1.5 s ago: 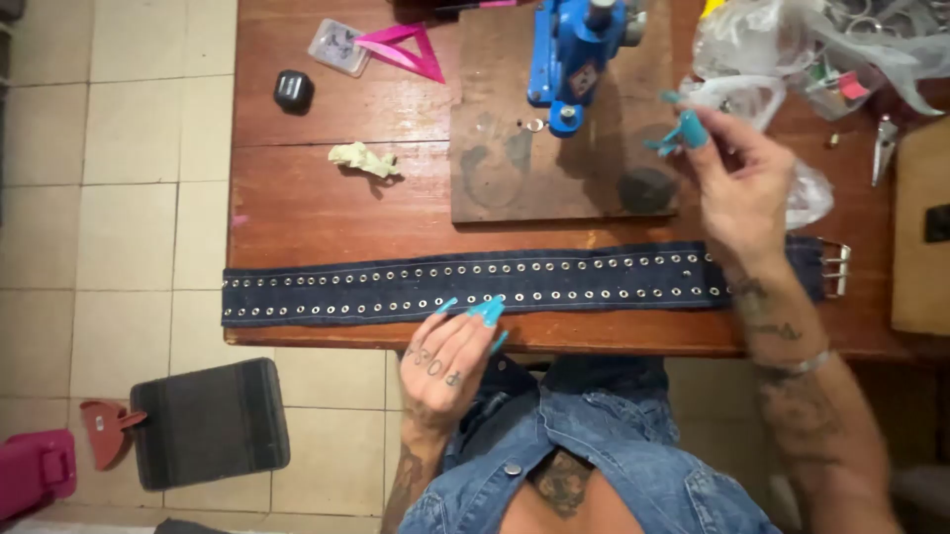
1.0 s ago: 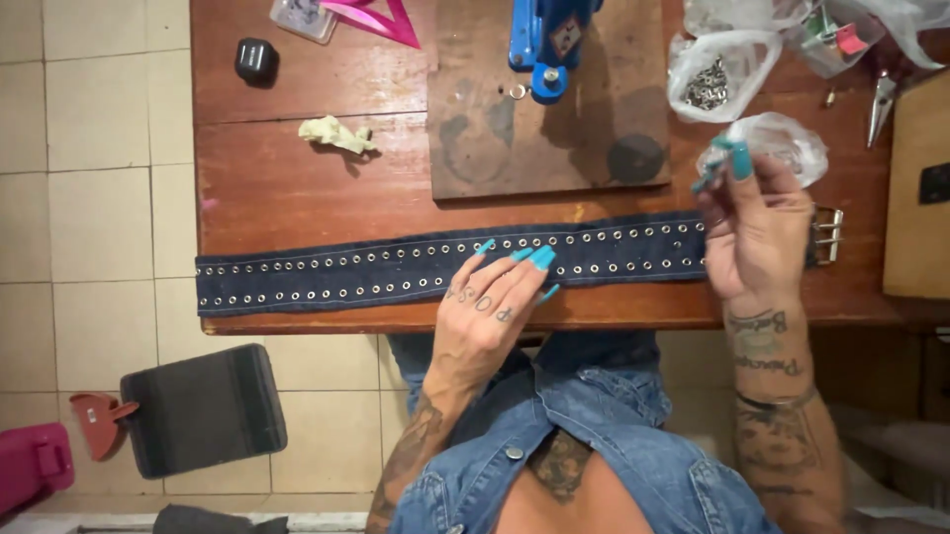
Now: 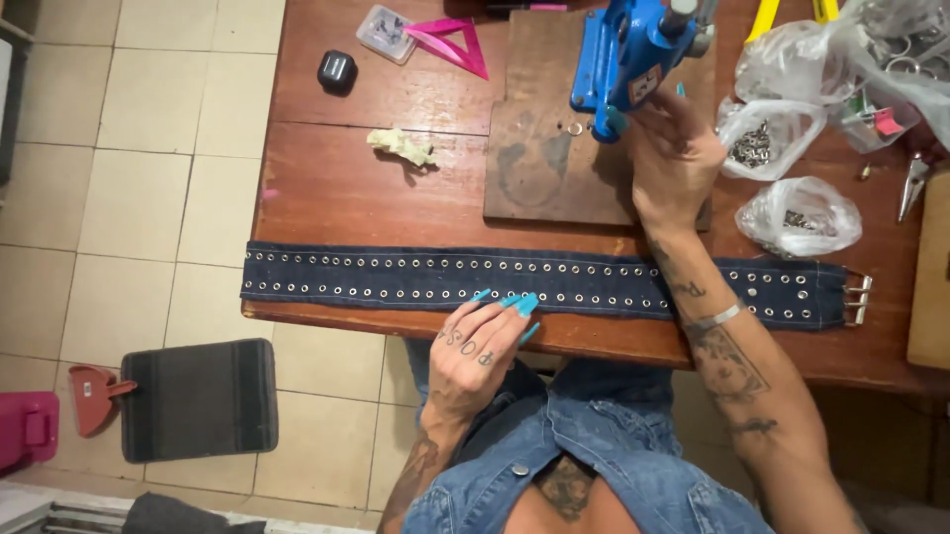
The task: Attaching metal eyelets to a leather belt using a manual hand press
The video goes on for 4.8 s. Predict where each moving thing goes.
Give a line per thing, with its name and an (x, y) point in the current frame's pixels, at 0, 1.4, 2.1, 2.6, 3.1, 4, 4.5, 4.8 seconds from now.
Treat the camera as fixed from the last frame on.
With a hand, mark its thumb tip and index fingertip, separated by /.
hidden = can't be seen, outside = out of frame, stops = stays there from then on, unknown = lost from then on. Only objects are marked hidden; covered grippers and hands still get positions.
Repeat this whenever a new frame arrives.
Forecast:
dark denim belt with eyelets: (546, 283) (571, 280) (566, 227) (550, 186) (551, 137) (542, 112) (535, 105) (533, 103)
left hand: (519, 331)/(525, 319) (589, 302)/(569, 233) (566, 212)/(559, 185) (556, 147)/(547, 163) (568, 94)/(541, 120) (556, 73)/(532, 93) (544, 67)/(523, 81) (549, 66)/(520, 78)
right hand: (618, 114)/(647, 91) (670, 248)/(688, 201) (684, 230)/(686, 230) (681, 159)/(676, 157) (681, 113)/(679, 112) (681, 88)/(688, 80) (672, 78)/(675, 81) (673, 80)/(681, 71)

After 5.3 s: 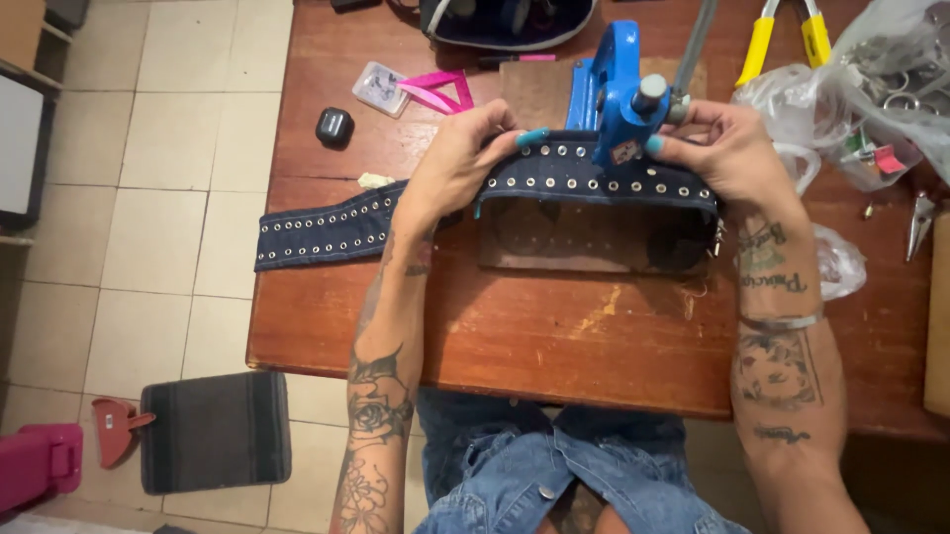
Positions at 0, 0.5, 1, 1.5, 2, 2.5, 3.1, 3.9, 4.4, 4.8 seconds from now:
dark denim belt with eyelets: (517, 169) (516, 175) (481, 201) (503, 201) (494, 204) (493, 204) (485, 206) (482, 207) (467, 212) (445, 219)
crumpled clear plastic bag: (781, 98) (781, 98) (781, 98) (781, 98) (759, 98) (776, 85) (771, 95) (781, 95) stops
left hand: (528, 133)/(508, 149) (528, 143)/(513, 155) (608, 179)/(619, 150) (622, 178)/(624, 156) (614, 182)/(616, 157) (614, 181)/(616, 156) (609, 183)/(610, 160) (609, 184)/(605, 156) (606, 209)/(599, 155) (596, 218)/(590, 154)
right hand: (647, 150)/(647, 122) (635, 175)/(650, 142) (640, 179)/(653, 143) (776, 199)/(786, 166) (787, 121)/(775, 96) (805, 95)/(813, 95) (796, 95)/(810, 66) (674, 180)/(678, 190) (620, 165)/(620, 186) (610, 167)/(627, 183)

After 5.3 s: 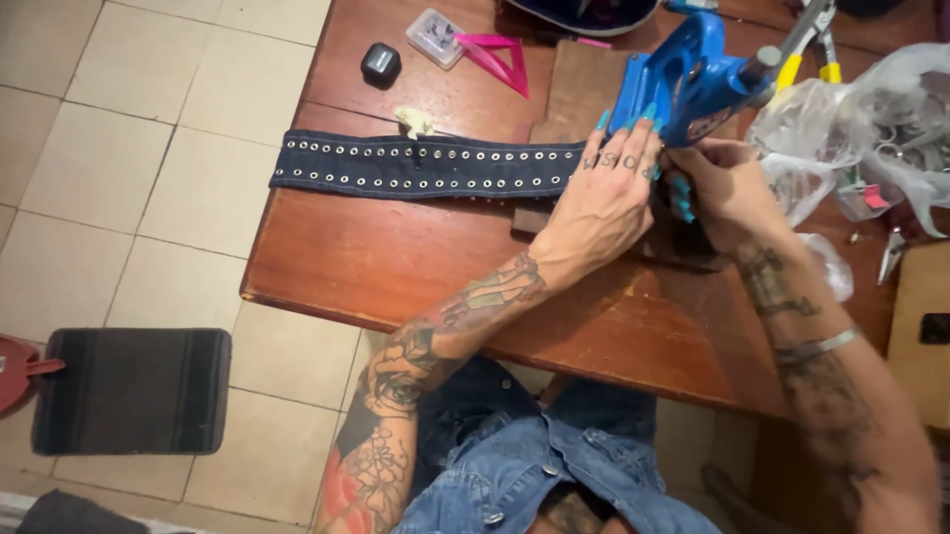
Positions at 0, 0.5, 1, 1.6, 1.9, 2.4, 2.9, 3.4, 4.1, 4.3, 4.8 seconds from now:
dark denim belt with eyelets: (512, 171) (517, 177) (529, 181) (538, 176) stops
left hand: (641, 199)/(659, 133) (641, 151)/(664, 131) (655, 152)/(656, 138) (659, 150)/(664, 128) (653, 152)/(665, 130) (660, 147)/(674, 125) (656, 146)/(673, 131) (647, 148)/(655, 138) stops

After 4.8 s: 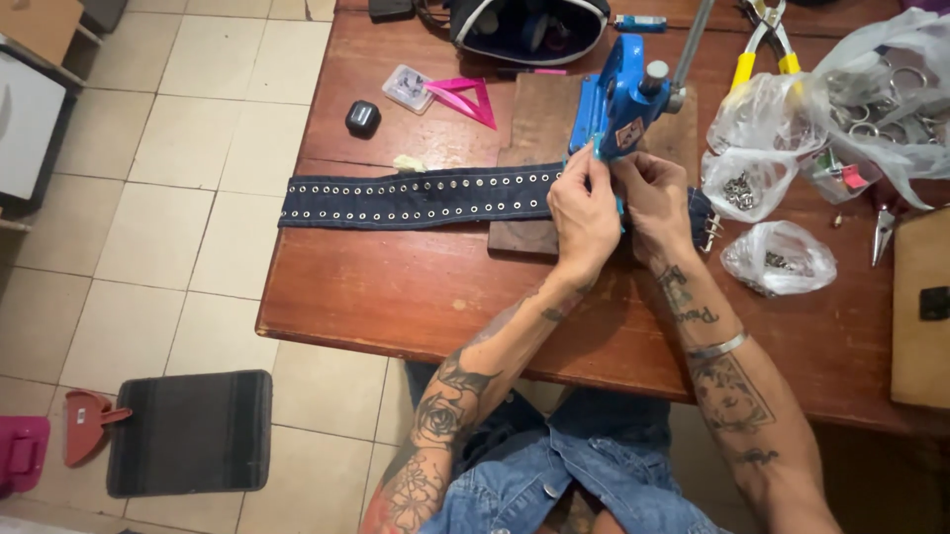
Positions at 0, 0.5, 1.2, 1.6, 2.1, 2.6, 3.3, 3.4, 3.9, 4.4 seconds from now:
left hand: (593, 158)/(610, 143) (594, 158)/(607, 142) (591, 155)/(608, 146) (591, 165)/(603, 144) (600, 186)/(606, 145) (607, 186)/(611, 147) (604, 186)/(605, 147) (603, 183)/(606, 146) (601, 190)/(600, 147) (608, 209)/(604, 147)
right hand: (615, 162)/(611, 180) (613, 155)/(607, 173) (649, 149)/(652, 153) (622, 161)/(639, 151) (698, 168)/(700, 160) (670, 203)/(704, 182) (660, 152)/(655, 162) (650, 138)/(646, 151) (631, 140)/(640, 149) (624, 151)/(634, 155)

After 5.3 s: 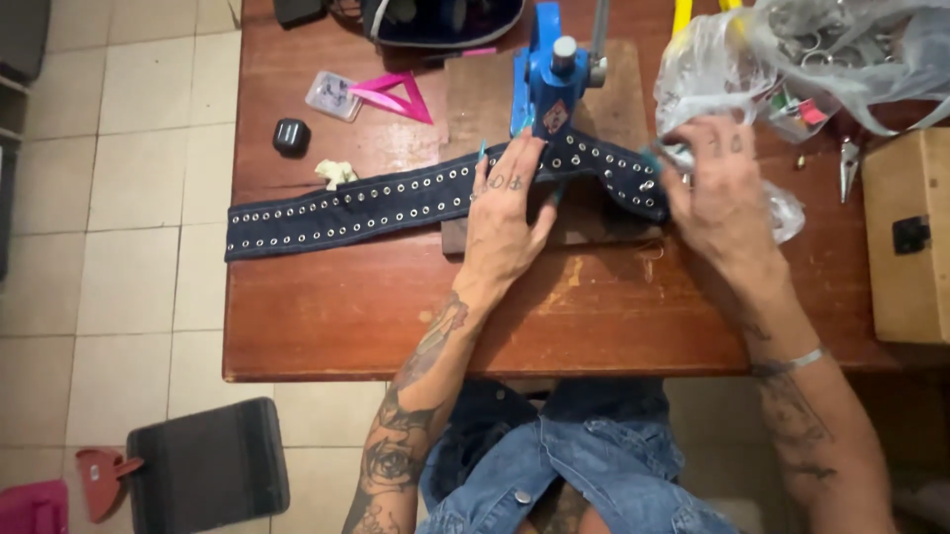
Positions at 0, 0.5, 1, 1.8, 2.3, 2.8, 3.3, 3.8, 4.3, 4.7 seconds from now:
dark denim belt with eyelets: (457, 187) (459, 184) (459, 181) (444, 189) (429, 195) (415, 200) stops
left hand: (553, 201)/(540, 137) (547, 196)/(544, 139) (545, 197)/(544, 139) (542, 199)/(539, 140) (531, 195)/(537, 138) (523, 180)/(528, 137) (535, 177)/(533, 137) (535, 183)/(532, 142) (533, 187)/(532, 142) (527, 189)/(540, 144)
right hand: (659, 162)/(670, 135) (636, 206)/(658, 181) (702, 138)/(703, 136) (631, 148)/(641, 161) (552, 137)/(551, 160) (549, 140)/(554, 161) (552, 134)/(563, 159) (557, 132)/(567, 162) (561, 125)/(568, 158) (556, 140)/(565, 169)

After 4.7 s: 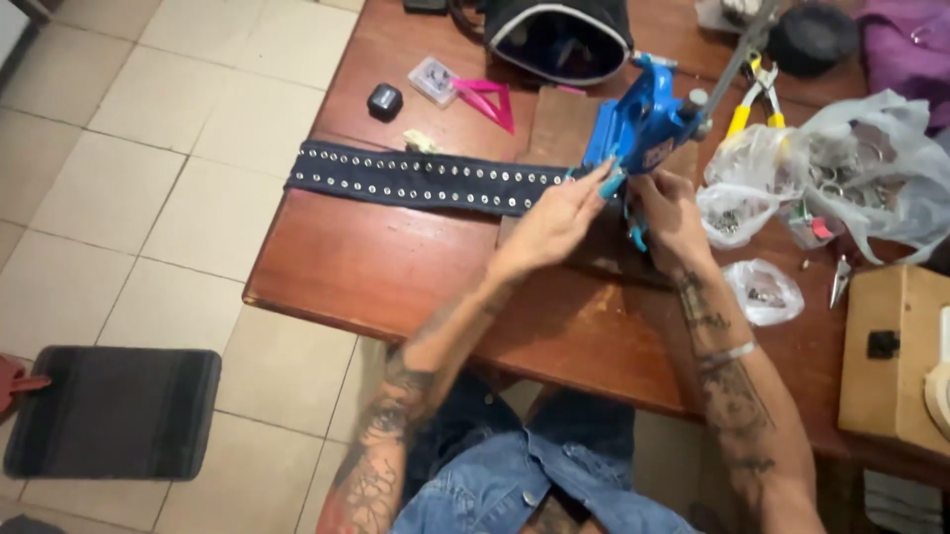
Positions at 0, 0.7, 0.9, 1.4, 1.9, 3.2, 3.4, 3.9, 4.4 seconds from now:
left hand: (603, 203)/(624, 170) (630, 205)/(626, 164) (634, 204)/(625, 164) (630, 204)/(624, 165) (618, 195)/(628, 167) (621, 177)/(624, 165) (622, 172)/(625, 160) stops
right hand: (632, 174)/(632, 200) (631, 157)/(629, 184) (624, 159)/(626, 186) (634, 164)/(633, 193) (632, 167)/(630, 198) (634, 162)/(630, 181) (636, 175)/(663, 164) (627, 178)/(630, 170) (662, 167)/(667, 175)

